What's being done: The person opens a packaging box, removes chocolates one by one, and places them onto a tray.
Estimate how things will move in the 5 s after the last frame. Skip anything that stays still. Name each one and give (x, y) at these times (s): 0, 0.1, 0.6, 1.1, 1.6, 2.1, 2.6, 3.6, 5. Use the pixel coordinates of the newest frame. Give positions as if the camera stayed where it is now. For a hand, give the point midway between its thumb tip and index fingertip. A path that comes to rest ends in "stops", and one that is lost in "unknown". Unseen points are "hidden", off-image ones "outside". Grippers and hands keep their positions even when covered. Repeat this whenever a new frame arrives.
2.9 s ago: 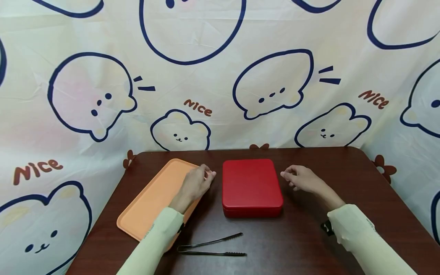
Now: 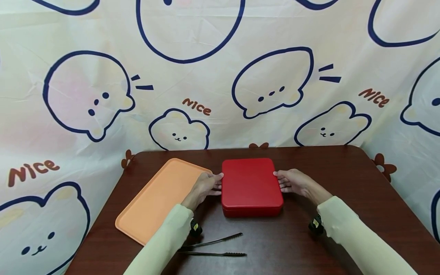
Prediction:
red square box lid: (251, 182) (251, 182) (251, 181) (251, 181) (251, 181) (251, 179) (253, 174) (251, 164) (248, 147)
left hand: (219, 177) (219, 177) (218, 177) (219, 177) (219, 177) (219, 174) (219, 169) (218, 162) (213, 150)
right hand: (269, 176) (269, 176) (271, 176) (272, 175) (270, 174) (270, 173) (272, 165) (274, 156) (271, 154)

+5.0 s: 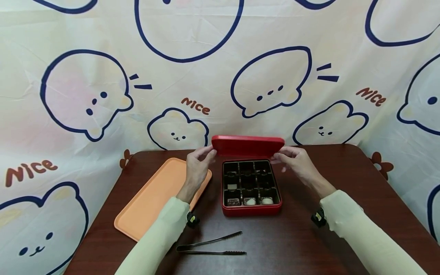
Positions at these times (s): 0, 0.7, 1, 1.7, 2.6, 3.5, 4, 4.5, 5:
red square box lid: (247, 146) (245, 146) (246, 150) (249, 160) (261, 162) (288, 162) (299, 165) (306, 169) (309, 173)
left hand: (212, 149) (211, 146) (213, 148) (216, 158) (217, 165) (214, 172) (214, 181) (214, 194) (216, 216)
right hand: (270, 153) (270, 149) (270, 149) (271, 156) (283, 157) (309, 158) (317, 161) (325, 165) unknown

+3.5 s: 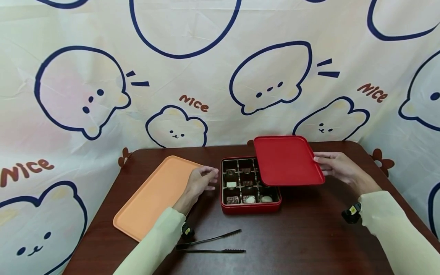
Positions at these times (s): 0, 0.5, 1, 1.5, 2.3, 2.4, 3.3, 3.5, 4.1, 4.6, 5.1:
red square box lid: (287, 160) (298, 163) (306, 167) (309, 171) (313, 177) stops
dark metal tongs: (209, 245) (209, 245) (209, 245) (209, 245) (209, 245) (209, 245) (210, 243) (210, 243) (209, 234) (211, 226) (212, 218)
left hand: (213, 171) (212, 180) (212, 193) (215, 215) (212, 244) (211, 245) (207, 247) (206, 246) (208, 237) (209, 229) (210, 221)
right hand: (309, 155) (317, 159) (325, 163) unknown

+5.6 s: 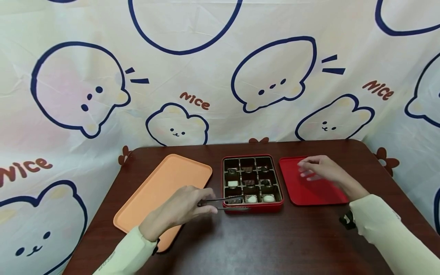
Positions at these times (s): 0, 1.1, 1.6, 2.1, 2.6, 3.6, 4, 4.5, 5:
dark metal tongs: (212, 204) (213, 180) (211, 169) (213, 164) (214, 159) (220, 159) (223, 161) stops
left hand: (211, 208) (210, 182) (213, 171) (213, 166) (212, 163) (214, 164) stops
right hand: (294, 165) (270, 172) stops

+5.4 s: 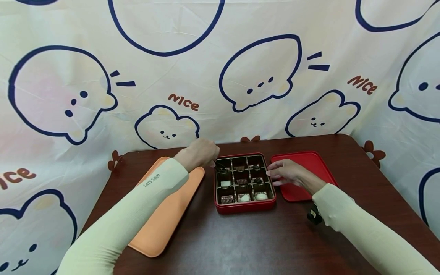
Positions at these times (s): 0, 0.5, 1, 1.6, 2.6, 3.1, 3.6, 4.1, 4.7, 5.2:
dark metal tongs: (214, 162) (212, 160) (208, 156) (193, 152) (173, 162) (171, 166) (171, 168) (171, 167) (185, 158) (205, 156)
oval dark chocolate: (224, 170) (224, 169) (224, 164) (210, 158) (189, 167) (188, 171) stops
left hand: (206, 165) (204, 163) (200, 159) (187, 154) (167, 167) (166, 170) (166, 170) (167, 169) (182, 160) (201, 158)

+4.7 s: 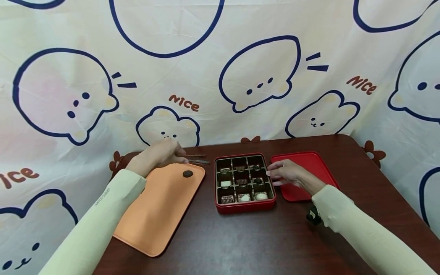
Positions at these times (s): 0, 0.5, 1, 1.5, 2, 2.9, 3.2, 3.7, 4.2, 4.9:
dark metal tongs: (186, 158) (205, 156) (218, 157) (222, 157) (227, 159) (232, 161) (232, 161) (231, 161) (228, 159) (223, 148)
brown chocolate piece: (240, 168) (240, 168) (240, 168) (240, 168) (240, 168) (240, 168) (240, 169) (241, 168) (240, 167) (236, 157)
left hand: (182, 160) (202, 158) (213, 162) (216, 163) (220, 164) (223, 164) (224, 164) (223, 163) (220, 161) (214, 153)

